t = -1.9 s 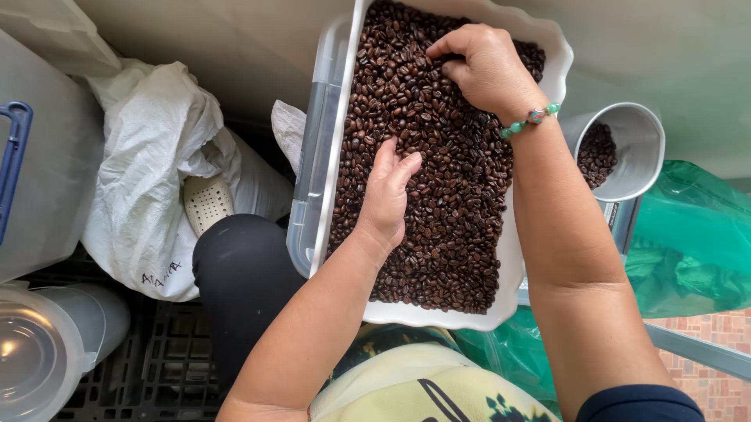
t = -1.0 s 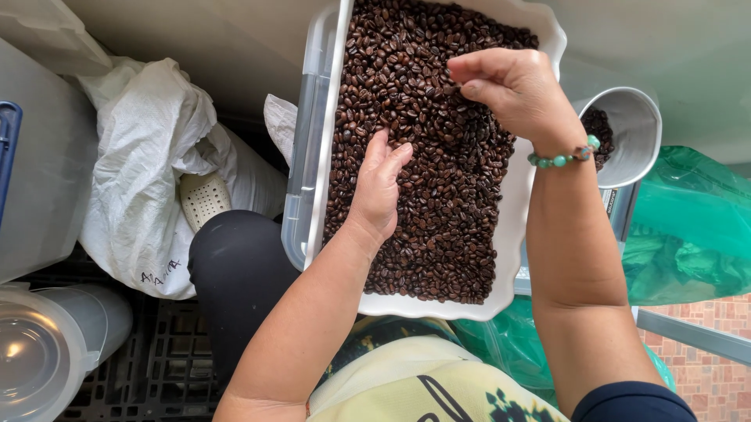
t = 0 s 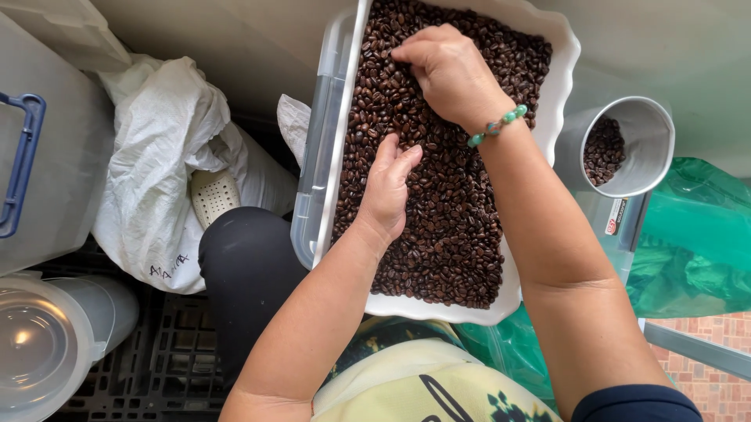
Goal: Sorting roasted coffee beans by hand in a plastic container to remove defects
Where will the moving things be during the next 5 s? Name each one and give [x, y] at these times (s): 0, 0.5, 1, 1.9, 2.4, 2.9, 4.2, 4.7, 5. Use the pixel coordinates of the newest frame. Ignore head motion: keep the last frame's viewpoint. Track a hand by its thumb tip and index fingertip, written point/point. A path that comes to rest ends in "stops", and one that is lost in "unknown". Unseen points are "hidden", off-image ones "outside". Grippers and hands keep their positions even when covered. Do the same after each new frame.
left hand: [415, 148]/[396, 134] [427, 143]/[395, 125] [417, 151]/[390, 137] [416, 150]/[389, 137] [418, 152]/[411, 128] [420, 151]/[420, 127] [432, 154]/[423, 137] [461, 187]/[451, 134] [454, 185]/[467, 151]
right hand: [414, 60]/[393, 54] [456, 132]/[439, 131] [528, 138]/[526, 131] [553, 102]/[548, 79] [445, 102]/[432, 85] [434, 115]/[422, 105] [583, 116]/[570, 117] [592, 144]/[588, 134] [477, 133]/[484, 100]

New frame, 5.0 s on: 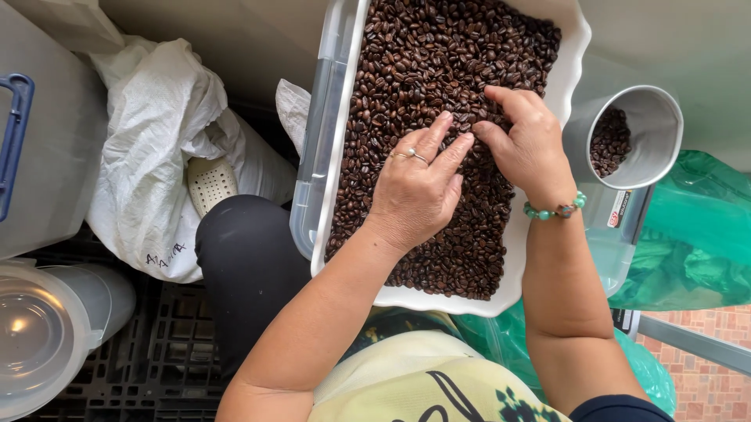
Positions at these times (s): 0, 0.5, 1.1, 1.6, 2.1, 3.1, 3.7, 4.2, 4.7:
left hand: [455, 172]/[470, 137] [427, 143]/[387, 81] [427, 137]/[384, 85] [426, 137]/[391, 80] [421, 138]/[402, 81] [418, 131]/[395, 83] [383, 105]/[386, 90] [388, 100]/[390, 81] [377, 107]/[382, 94]
right hand: [481, 118]/[488, 84] [478, 117]/[485, 81] [435, 86]/[426, 72] [430, 88]/[419, 77] [427, 96]/[416, 83] [481, 70]/[482, 30] [410, 171]/[413, 109] [455, 167]/[454, 128] [467, 162]/[461, 133]

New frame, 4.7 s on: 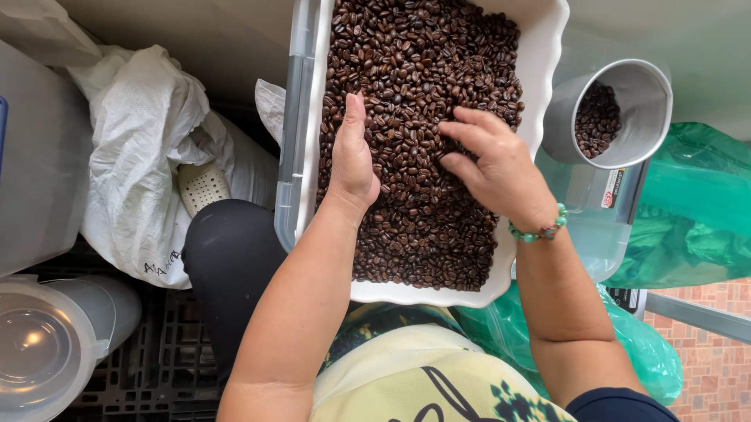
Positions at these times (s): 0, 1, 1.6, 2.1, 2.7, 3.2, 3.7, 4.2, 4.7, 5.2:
metal cup with coffee beans: [614, 114] [614, 114] [612, 108] [602, 93] [596, 107] [596, 107] [597, 100] [603, 91] stops
left hand: [351, 103]/[359, 89] [347, 98]/[363, 93] [350, 97]/[372, 87] [348, 97]/[378, 83] [351, 95]/[383, 83] [349, 96]/[381, 83] [350, 99]/[368, 87] [338, 108]/[353, 95] [376, 103]/[377, 83] [424, 143]/[412, 102]
right hand: [447, 153]/[439, 123] [431, 105]/[429, 101] [596, 116]/[601, 124] [570, 109]/[570, 114] [418, 99]/[410, 95] [445, 98]/[436, 79] [545, 145]/[546, 112] [567, 140]/[572, 146] [551, 156]/[552, 142] [463, 196]/[462, 165]

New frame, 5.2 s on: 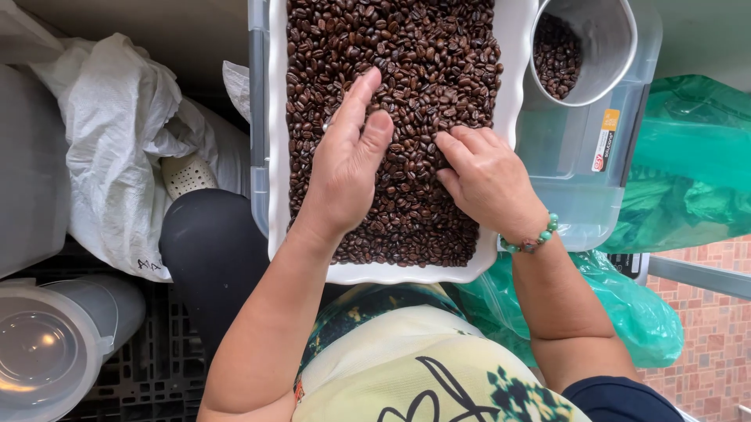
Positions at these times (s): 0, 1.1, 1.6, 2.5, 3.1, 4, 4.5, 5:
left hand: [384, 116]/[374, 72] [415, 281]/[416, 222] [397, 284]/[405, 246] [397, 275]/[384, 261] [394, 272]/[383, 255] [392, 278]/[384, 247] stops
right hand: [444, 170]/[439, 138] [544, 40]/[532, 36] [464, 122]/[454, 114] [426, 148]/[424, 138] [416, 242]/[417, 240] [374, 88]/[367, 86] [356, 79]/[345, 67] [347, 88]/[344, 84]

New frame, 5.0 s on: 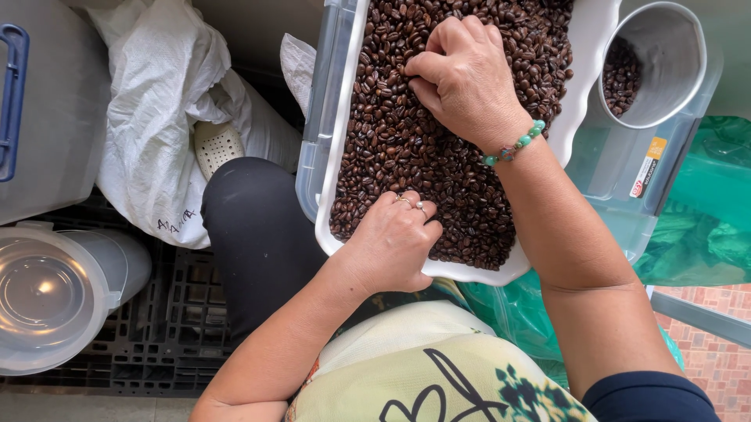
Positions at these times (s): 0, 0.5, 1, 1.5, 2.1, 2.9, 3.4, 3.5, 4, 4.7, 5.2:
left hand: [425, 268]/[424, 239] [425, 269]/[423, 237] [426, 270]/[428, 231] [425, 273]/[430, 230] [425, 266]/[437, 227] [422, 271]/[432, 227] [424, 263]/[438, 224] [425, 262]/[438, 225] [422, 271]/[431, 227] stops
right hand: [413, 76]/[413, 71] [663, 30]/[651, 45] [667, 58]/[673, 60] [515, 102]/[512, 106] [456, 141]/[448, 132] [659, 83]/[669, 69] [484, 168]/[482, 160] [481, 166]/[479, 156] [546, 125]/[538, 135] [457, 168]/[436, 163] [452, 123]/[419, 112]

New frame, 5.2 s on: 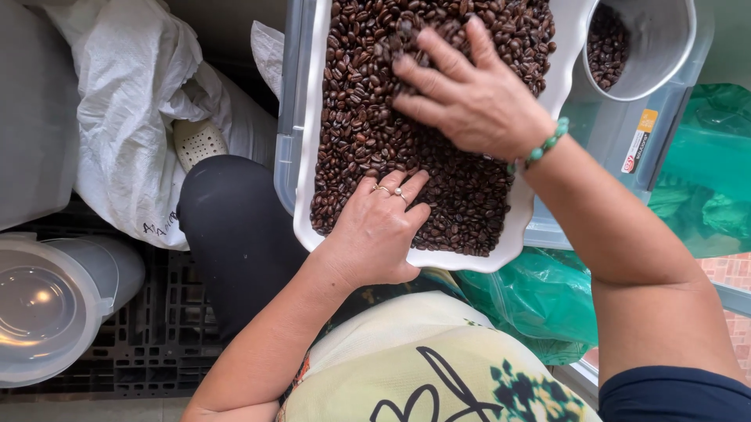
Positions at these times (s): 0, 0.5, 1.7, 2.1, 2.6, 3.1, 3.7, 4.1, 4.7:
left hand: [413, 263]/[417, 215] [410, 256]/[415, 224] [438, 241]/[431, 246] [415, 258]/[409, 247] [329, 108]/[331, 59] [322, 107]/[334, 55] [330, 85]/[342, 60] stops
right hand: [433, 107]/[398, 97] [468, 32]/outside [502, 103]/[506, 98] [505, 99]/[505, 96] [469, 80]/[466, 71] [445, 72]/[447, 63] [448, 70]/[448, 75] [456, 73]/[450, 68] [441, 84]/[438, 70]

